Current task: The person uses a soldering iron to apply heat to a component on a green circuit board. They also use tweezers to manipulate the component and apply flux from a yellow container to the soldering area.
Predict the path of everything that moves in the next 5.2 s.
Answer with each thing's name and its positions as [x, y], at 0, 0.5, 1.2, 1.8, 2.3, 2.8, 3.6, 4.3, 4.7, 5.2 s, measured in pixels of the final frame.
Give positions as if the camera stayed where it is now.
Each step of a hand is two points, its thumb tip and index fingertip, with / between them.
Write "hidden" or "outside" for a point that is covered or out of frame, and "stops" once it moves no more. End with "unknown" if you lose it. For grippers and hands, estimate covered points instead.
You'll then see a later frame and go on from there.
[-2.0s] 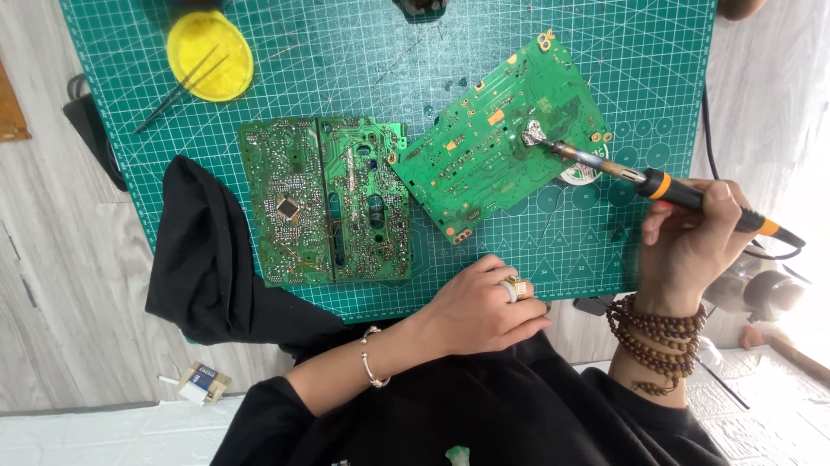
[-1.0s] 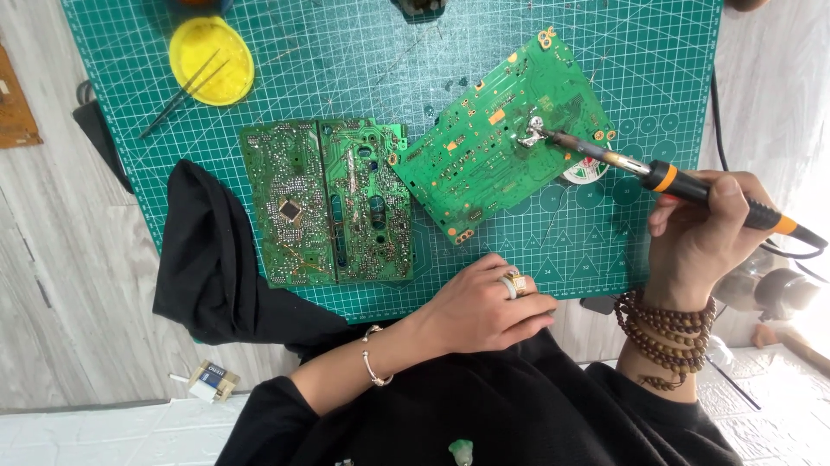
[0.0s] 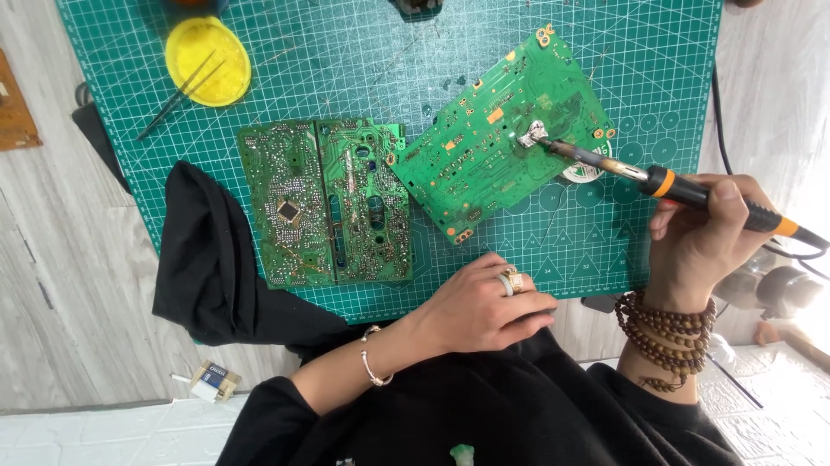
black and orange soldering iron: [665, 184] [669, 183] [659, 191] [664, 189] [664, 185] [660, 191] [657, 192] [507, 250] [625, 203] [662, 195]
left hand: [550, 319]/[553, 306] [549, 320]/[553, 307] [551, 319]/[552, 306] [550, 318]/[553, 307] [549, 318]/[552, 306] [549, 318]/[552, 305] [552, 322]/[555, 309] [477, 380]/[469, 372] [546, 341]/[545, 329] [561, 329]/[561, 317]
right hand: [723, 181]/[690, 193] [729, 183]/[693, 194] [718, 187]/[686, 195] [723, 184]/[689, 196] [721, 181]/[691, 193] [714, 186]/[683, 194] [707, 191]/[679, 195] [541, 241]/[521, 243] [675, 200]/[645, 206] [718, 193]/[683, 196]

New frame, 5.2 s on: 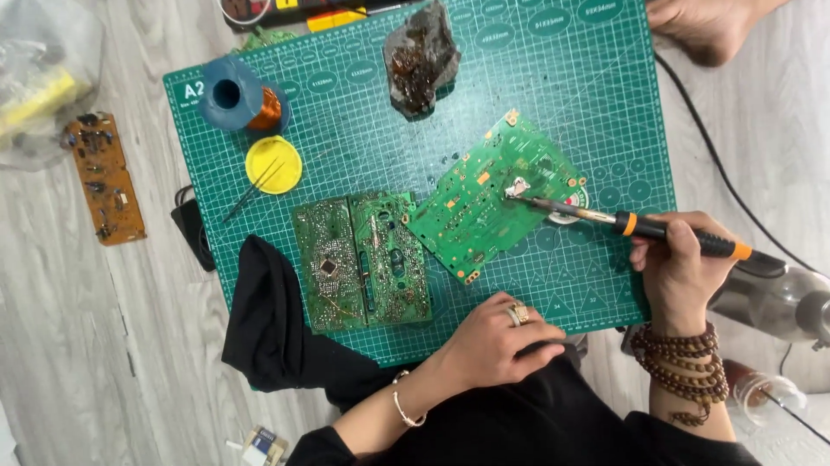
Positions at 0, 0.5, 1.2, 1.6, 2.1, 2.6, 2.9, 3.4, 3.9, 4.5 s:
right hand: [672, 216]/[650, 224] [671, 214]/[650, 222] [670, 208]/[650, 218] [676, 207]/[652, 218] [678, 204]/[655, 217] [668, 208]/[653, 220] [667, 210]/[652, 220] [670, 209]/[648, 219] [677, 209]/[657, 223] [685, 204]/[658, 216]

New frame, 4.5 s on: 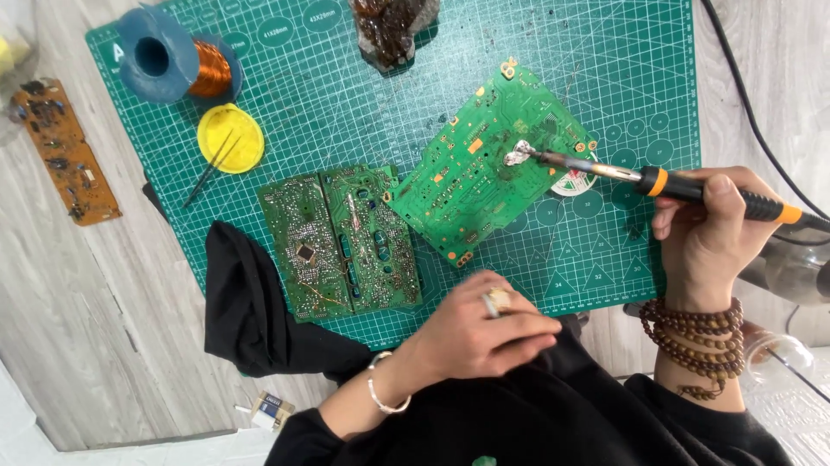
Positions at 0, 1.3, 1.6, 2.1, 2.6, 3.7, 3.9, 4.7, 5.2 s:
black and orange soldering iron: [659, 183] [660, 192] [660, 195] [651, 202] [644, 204] [658, 198] [661, 195] [647, 196] [660, 197]
left hand: [550, 342]/[558, 327] [485, 263]/[451, 169] stops
right hand: [716, 172]/[680, 185] [716, 182]/[685, 196] [717, 186]/[690, 193] [707, 203]/[684, 202] [702, 199]/[678, 205] [718, 193]/[685, 202] [719, 189]/[687, 197] [703, 189]/[678, 198] [717, 190]/[687, 199]

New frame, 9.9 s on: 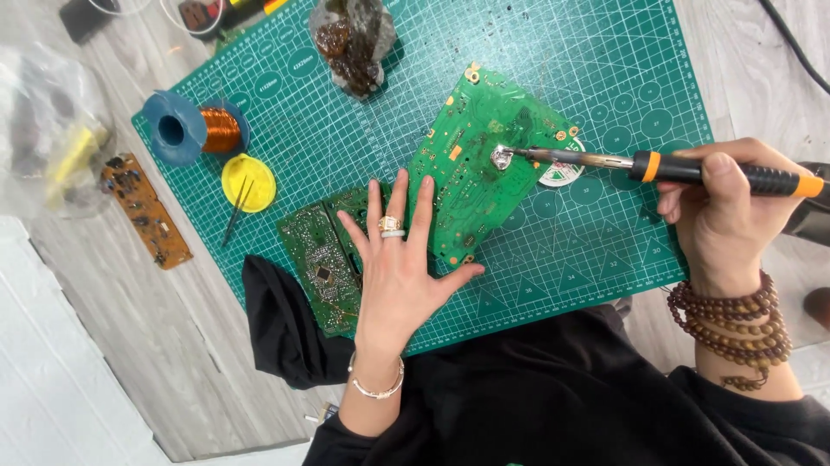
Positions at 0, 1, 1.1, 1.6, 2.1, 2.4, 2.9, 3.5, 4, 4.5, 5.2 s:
black and orange soldering iron: [651, 167] [647, 171] [639, 185] [626, 205] [612, 216] [612, 218] [738, 188] [770, 113] [751, 111] [732, 111] [742, 113]
thin metal tweezers: [237, 212] [237, 212] [237, 212] [237, 212] [237, 212] [237, 212] [237, 212] [194, 235] [198, 222] [210, 228] [220, 224]
left hand: [487, 268]/[428, 180] [484, 269]/[427, 180] [485, 269]/[426, 179] [483, 268]/[425, 179] [482, 268]/[424, 182] [482, 273]/[419, 185] [247, 220]/[236, 213] [197, 231]/[203, 229] [202, 221]/[206, 219] [210, 227]/[215, 219] [223, 224]/[226, 216]
right hand: [712, 147]/[685, 165] [703, 168]/[677, 162] [690, 192]/[668, 169] [662, 214]/[653, 197] [633, 240]/[636, 226] [628, 245]/[633, 229] [772, 219]/[744, 196] [812, 197]/[816, 178] outside/[809, 181] [809, 189]/[794, 205] [819, 183]/[806, 195]

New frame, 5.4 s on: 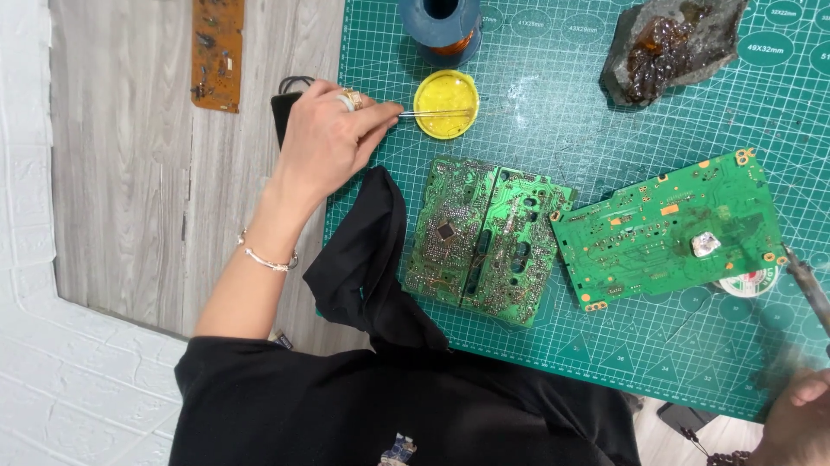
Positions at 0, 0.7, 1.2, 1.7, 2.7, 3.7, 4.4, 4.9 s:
black and orange soldering iron: [820, 304] [822, 351] [790, 335] [778, 342] [768, 336] [775, 341] [767, 336] [765, 338]
thin metal tweezers: [418, 114] [490, 149] [668, 206] [696, 218] [695, 217] [713, 217] [716, 218] [734, 220]
left hand: [394, 114]/[400, 108] [451, 145]/[458, 144] [622, 182]/[622, 188] [638, 180]/[644, 189] [636, 181]/[648, 186] [654, 183]/[661, 186] [655, 182]/[664, 190] [667, 179]/[676, 193]
right hand: outside [786, 363]/outside outside/[815, 338] outside/[799, 347] [827, 377]/[789, 339] outside/[794, 346] [825, 379]/[787, 343] [821, 379]/[784, 344]

